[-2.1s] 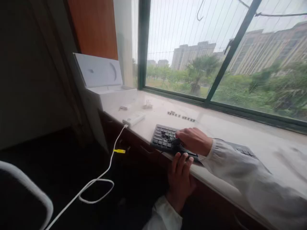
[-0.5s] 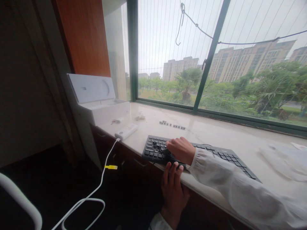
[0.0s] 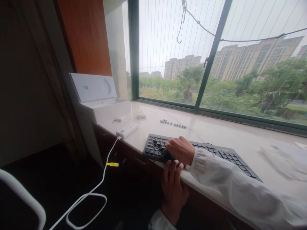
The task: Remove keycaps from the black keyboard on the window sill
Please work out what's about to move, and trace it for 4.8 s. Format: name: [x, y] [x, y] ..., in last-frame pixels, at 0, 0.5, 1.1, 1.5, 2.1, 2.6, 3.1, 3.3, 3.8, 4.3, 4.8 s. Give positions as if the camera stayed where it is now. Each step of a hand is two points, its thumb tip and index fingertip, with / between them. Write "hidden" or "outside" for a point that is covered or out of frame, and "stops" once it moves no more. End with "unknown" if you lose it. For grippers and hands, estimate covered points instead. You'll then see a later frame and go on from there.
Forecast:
dark gray wire keycap puller: [166, 152] [167, 150] [169, 144] [167, 148] [166, 151] [165, 149] [167, 145] [168, 144] [173, 136] [168, 144] [167, 145]
right hand: [172, 148]/[171, 149] [172, 147]/[172, 148] [171, 146]/[173, 146] [168, 147]/[173, 147] [172, 146]/[172, 149] [171, 147]/[171, 150] [168, 148]/[173, 148] [167, 148]/[173, 147] [170, 141]/[175, 142] [167, 148]/[173, 147] [166, 148]/[172, 149]

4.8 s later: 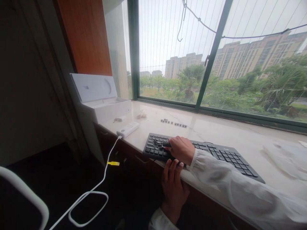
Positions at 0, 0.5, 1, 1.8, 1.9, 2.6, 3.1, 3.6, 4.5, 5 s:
dark gray wire keycap puller: [167, 144] [167, 145] [167, 144] [166, 147] [166, 147] [167, 145] [169, 142] [167, 146] [165, 150] [167, 143]
right hand: [167, 147]/[172, 148] [167, 147]/[172, 148] [166, 147]/[172, 147] [169, 148]/[172, 148] [170, 148]/[172, 148] [167, 148]/[172, 148] [169, 147]/[173, 146] [169, 147]/[173, 147] [171, 145]/[172, 149] [170, 147]/[171, 141]

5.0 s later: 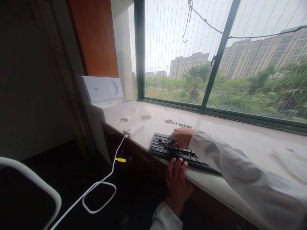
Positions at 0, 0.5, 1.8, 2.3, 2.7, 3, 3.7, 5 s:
right hand: [174, 147]/[175, 141] [174, 147]/[175, 139] [171, 151]/[176, 140] [174, 153]/[174, 143] [173, 149]/[174, 142] [172, 151]/[175, 142] [172, 150]/[176, 142] [174, 148]/[175, 142]

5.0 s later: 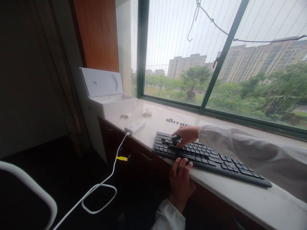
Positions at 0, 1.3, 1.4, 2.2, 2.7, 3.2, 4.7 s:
right hand: [178, 148]/[178, 141] [178, 142]/[178, 139] [177, 143]/[178, 140] [178, 148]/[183, 147] [178, 148]/[181, 147] [177, 147]/[181, 146] [177, 148]/[177, 140]

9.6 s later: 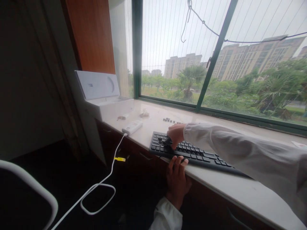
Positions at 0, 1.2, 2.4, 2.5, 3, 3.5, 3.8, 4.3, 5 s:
dark gray wire keycap puller: [168, 142] [180, 128] [186, 124] [182, 126] [172, 147] [170, 161] [166, 181] [163, 185] [164, 183]
left hand: [186, 171]/[186, 161] [183, 174]/[187, 162] [184, 173]/[186, 162] [184, 173]/[186, 161] [167, 165]/[162, 154] [164, 160]/[163, 156] [159, 184]/[153, 182] [159, 191]/[151, 189] [143, 188]/[147, 190]
right hand: [173, 150]/[174, 140] [175, 137]/[173, 138] [182, 129]/[178, 120] [182, 132]/[177, 124] [181, 148]/[177, 148] [176, 162]/[173, 162] [176, 187]/[172, 190] [173, 187]/[170, 187] [173, 181]/[172, 184]

